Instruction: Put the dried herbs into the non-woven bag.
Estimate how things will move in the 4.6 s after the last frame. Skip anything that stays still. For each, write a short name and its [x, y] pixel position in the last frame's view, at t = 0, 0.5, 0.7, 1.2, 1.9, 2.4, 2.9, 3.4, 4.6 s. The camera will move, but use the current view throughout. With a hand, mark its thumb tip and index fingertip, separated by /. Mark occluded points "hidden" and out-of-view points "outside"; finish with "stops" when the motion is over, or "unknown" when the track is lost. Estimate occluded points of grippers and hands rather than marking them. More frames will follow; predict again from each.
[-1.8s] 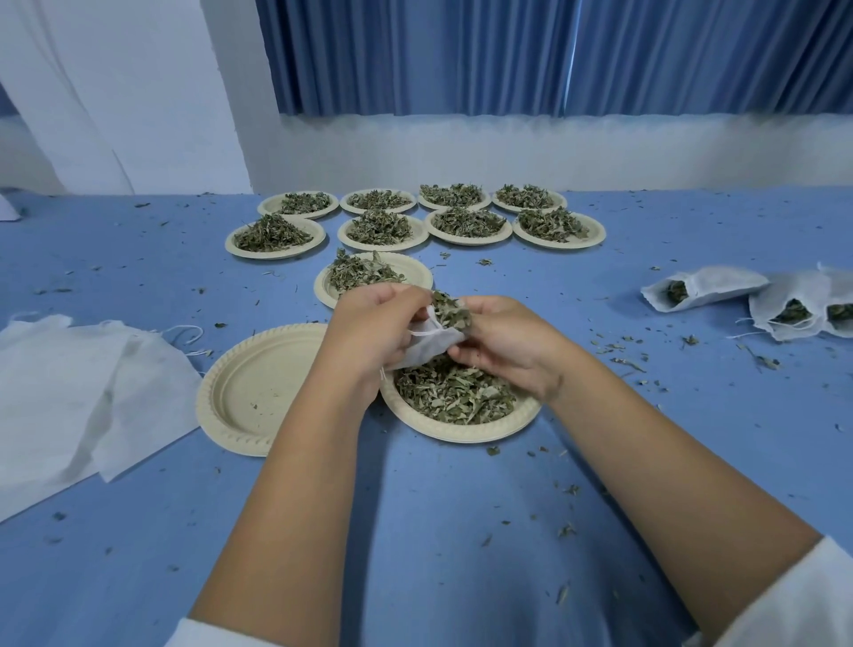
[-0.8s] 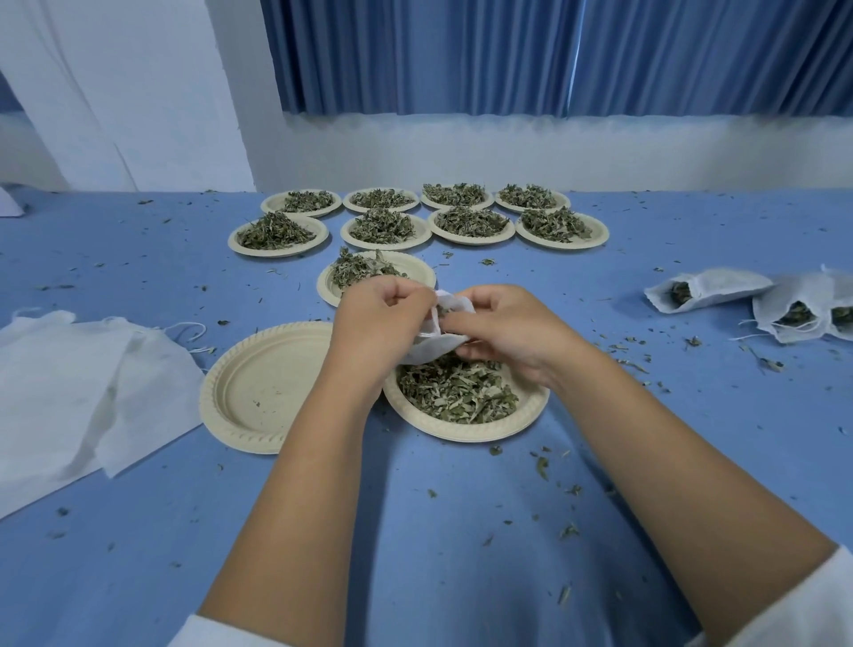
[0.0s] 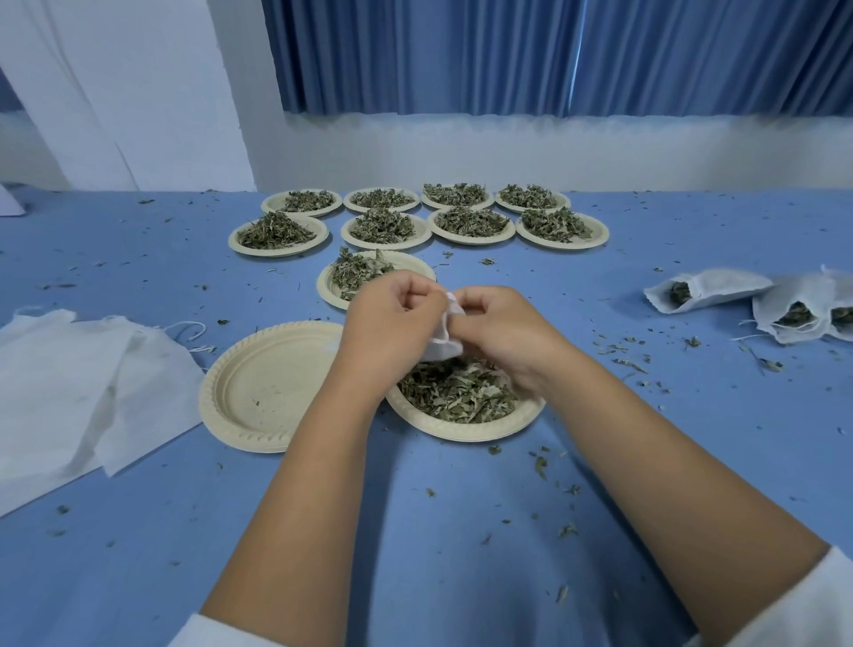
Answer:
white non-woven drawstring bag: [444, 334] [412, 315] [412, 316] [413, 318] [428, 329] [426, 332] [420, 330] [423, 330] [443, 333]
dried green herbs: [457, 390] [453, 385] [455, 382] [457, 366] [451, 292] [451, 322] [444, 328] [445, 319] [456, 387]
left hand: [436, 300]/[446, 300] [384, 287]/[398, 295] [385, 290]/[400, 294] [386, 297]/[402, 299] [413, 300]/[427, 308] [418, 305]/[438, 316] [418, 298]/[437, 313] [423, 298]/[440, 312] [433, 301]/[449, 305]
right hand: [428, 325]/[427, 318] [437, 399]/[429, 360] [439, 382]/[431, 365] [444, 378]/[436, 355] [440, 286]/[446, 266] [446, 328]/[450, 307] [428, 308]/[431, 301] [429, 322]/[437, 300] [444, 320]/[442, 324]

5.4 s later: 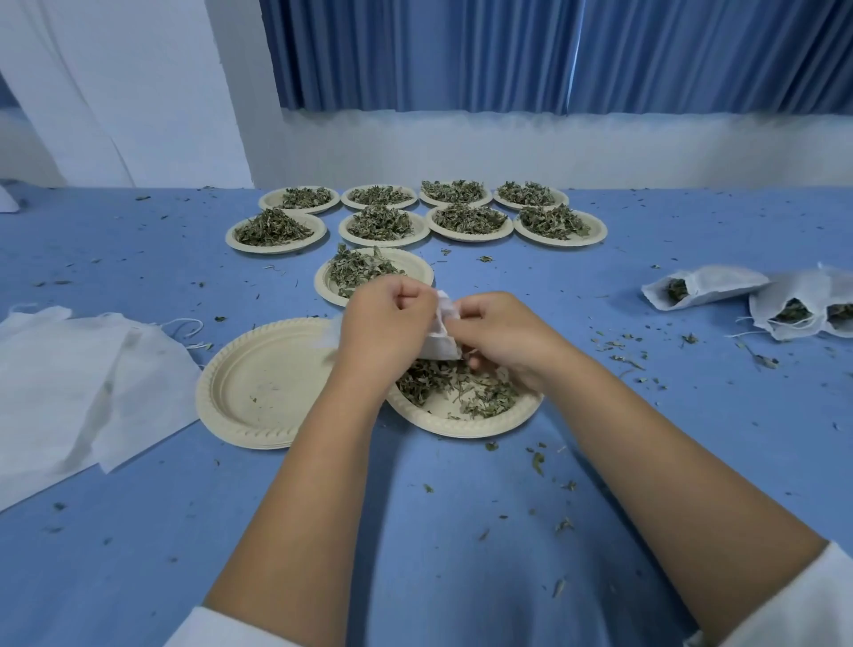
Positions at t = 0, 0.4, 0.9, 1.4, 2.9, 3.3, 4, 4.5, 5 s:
white non-woven drawstring bag: [439, 334] [411, 302] [415, 302] [413, 304] [417, 332] [423, 331] [423, 328] [424, 327] [451, 343]
dried green herbs: [453, 384] [430, 362] [437, 361] [468, 331] [476, 385] stops
left hand: [424, 297]/[443, 300] [372, 279]/[386, 282] [383, 282]/[398, 285] [382, 277]/[396, 279] [405, 300]/[420, 314] [412, 299]/[422, 317] [413, 297]/[429, 306] [415, 289]/[433, 294] [459, 309]/[466, 322]
right hand: [436, 321]/[436, 336] [406, 379]/[408, 339] [423, 380]/[409, 354] [435, 336]/[437, 318] [424, 332]/[406, 329] [427, 329]/[426, 319] [430, 321]/[417, 321] [427, 316]/[427, 305] [447, 333]/[437, 325]

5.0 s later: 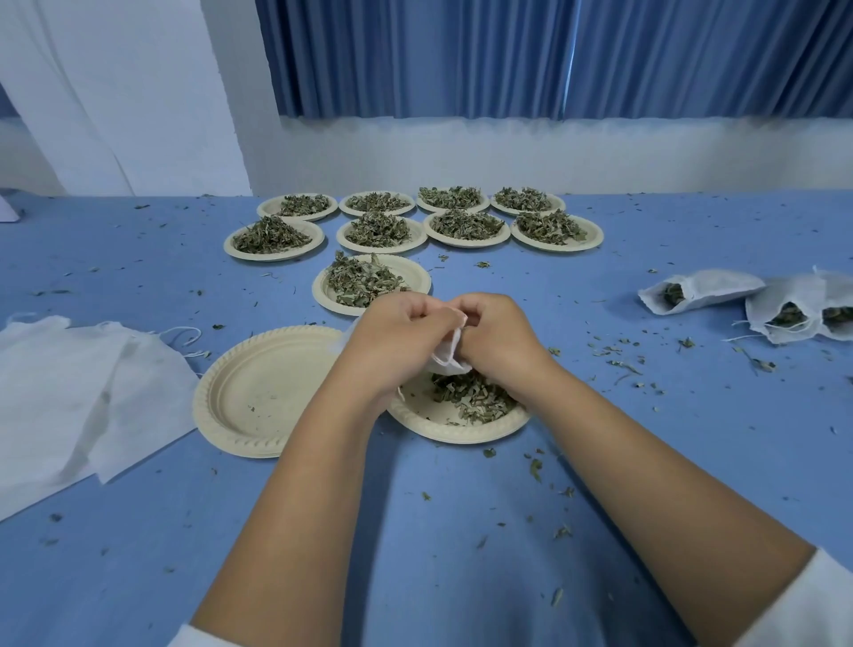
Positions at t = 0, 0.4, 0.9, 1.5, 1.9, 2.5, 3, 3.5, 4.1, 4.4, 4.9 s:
white non-woven drawstring bag: [448, 350] [446, 350] [420, 334] [405, 326] [408, 326] [408, 325] [407, 324] [410, 329] [422, 339] [419, 335] [426, 339]
dried green herbs: [473, 395] [473, 395] [473, 395] [473, 395] [469, 395] [435, 389] [427, 390] [455, 319] [448, 331] [439, 326] [440, 323]
left hand: [455, 317]/[462, 329] [452, 324]/[463, 337] [414, 304]/[429, 319] [384, 296]/[402, 304] [389, 295]/[405, 304] [386, 294]/[405, 304] [385, 291]/[401, 309] [394, 295]/[410, 299] [427, 306]/[437, 319] [420, 301]/[428, 318] [431, 307]/[439, 319]
right hand: [444, 339]/[434, 332] [440, 346]/[428, 335] [430, 351]/[409, 328] [437, 347]/[426, 327] [428, 369]/[425, 343] [456, 410]/[426, 338] [421, 409]/[401, 389] [445, 334]/[437, 312] [436, 344]/[434, 348] [443, 324]/[426, 328] [435, 335]/[428, 344]

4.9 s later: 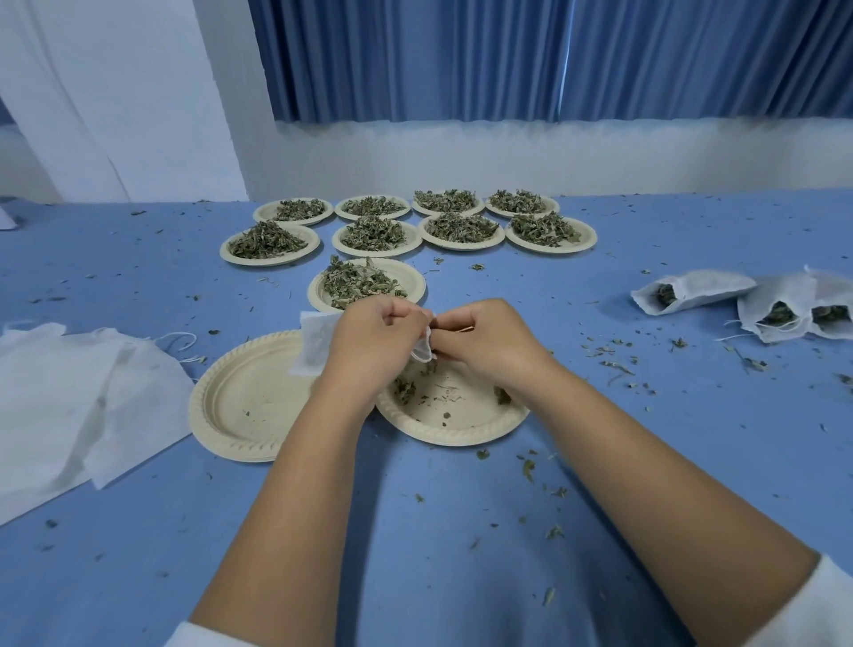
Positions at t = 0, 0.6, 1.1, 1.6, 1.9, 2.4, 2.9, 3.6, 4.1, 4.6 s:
white non-woven drawstring bag: [420, 341] [419, 335] [426, 335] [434, 344] [424, 335] [427, 346] [426, 346] [406, 321] stops
dried green herbs: [432, 326] [432, 322] [439, 330] hidden hidden hidden hidden [408, 318] stops
left hand: [424, 310]/[432, 322] [418, 296]/[427, 308] [423, 302]/[432, 313] [438, 308]/[447, 319] [416, 295]/[426, 306] [427, 305]/[439, 316] [424, 308]/[435, 318] [382, 289]/[396, 299] [386, 286]/[401, 297] [390, 288]/[403, 301]
right hand: [428, 338]/[422, 347] [421, 324]/[421, 316] [433, 324]/[424, 319] [422, 342]/[420, 340] [420, 308]/[417, 323] [432, 321]/[429, 321] [431, 319]/[425, 321] [458, 349]/[430, 362] [484, 329]/[448, 333] [495, 338]/[466, 366]

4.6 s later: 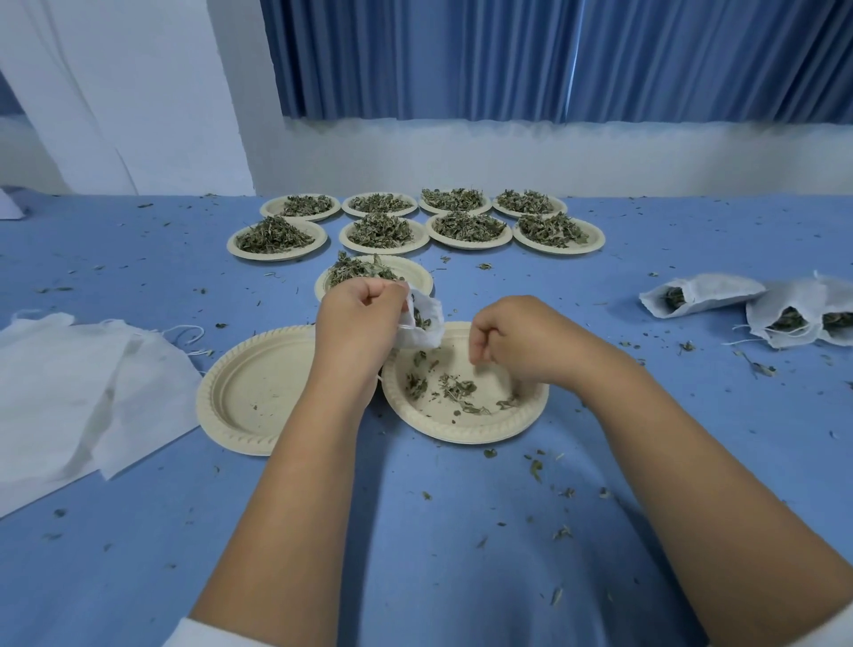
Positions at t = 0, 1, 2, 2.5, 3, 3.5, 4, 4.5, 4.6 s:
dried green herbs: [422, 319] [424, 317] [416, 312] [439, 324] [443, 313] hidden hidden hidden hidden
left hand: [400, 285]/[413, 298] [403, 284]/[413, 297] [392, 282]/[403, 289] [416, 289]/[425, 302] [432, 293]/[439, 306] [427, 293]/[445, 305] [400, 284]/[416, 297] [395, 281]/[405, 296] [395, 283]/[406, 295]
right hand: [503, 338]/[474, 365] [459, 352]/[434, 367] [421, 383]/[413, 376] [432, 328]/[434, 318] [464, 324]/[437, 305] [436, 317]/[444, 311] [479, 323]/[459, 329] [451, 366]/[420, 358] [442, 383]/[415, 362]

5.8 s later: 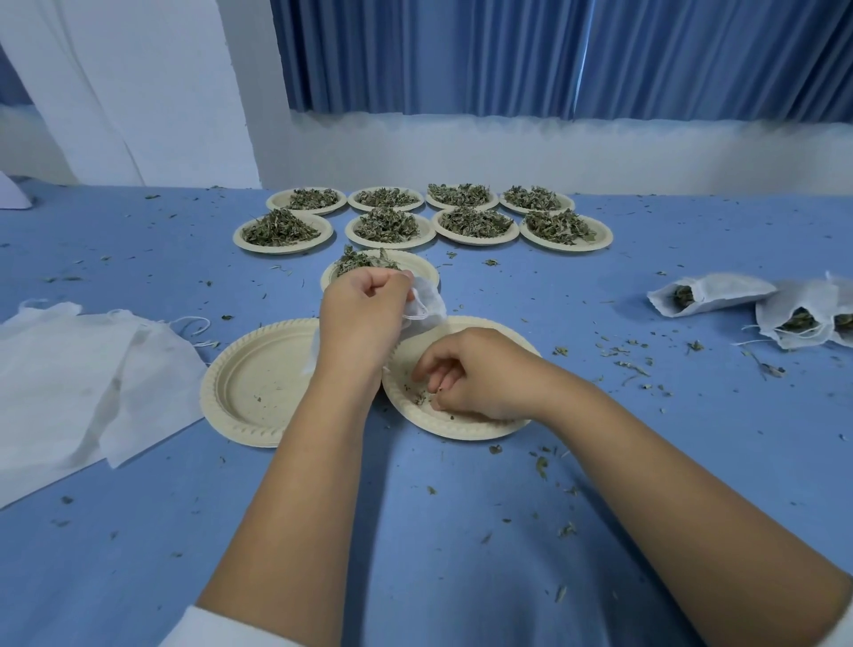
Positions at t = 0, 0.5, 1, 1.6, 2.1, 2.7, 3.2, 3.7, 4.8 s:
white non-woven drawstring bag: [421, 307] [419, 302] [429, 318] [450, 313] [461, 329] [459, 319] [446, 305] [443, 311] [451, 309]
left hand: [405, 277]/[418, 295] [404, 278]/[420, 289] [420, 286]/[432, 298] [443, 278]/[452, 285] [468, 293]/[481, 310] [447, 283]/[457, 291] [421, 266]/[428, 273] [427, 273]/[435, 280] [437, 268]/[446, 281]
right hand: [437, 396]/[410, 383] [441, 342]/[431, 327] [442, 308]/[457, 297] [435, 317]/[424, 319] [446, 333]/[453, 334] [454, 318]/[450, 309] [467, 275]/[492, 280] [491, 289]/[471, 270] [458, 304]/[456, 291]

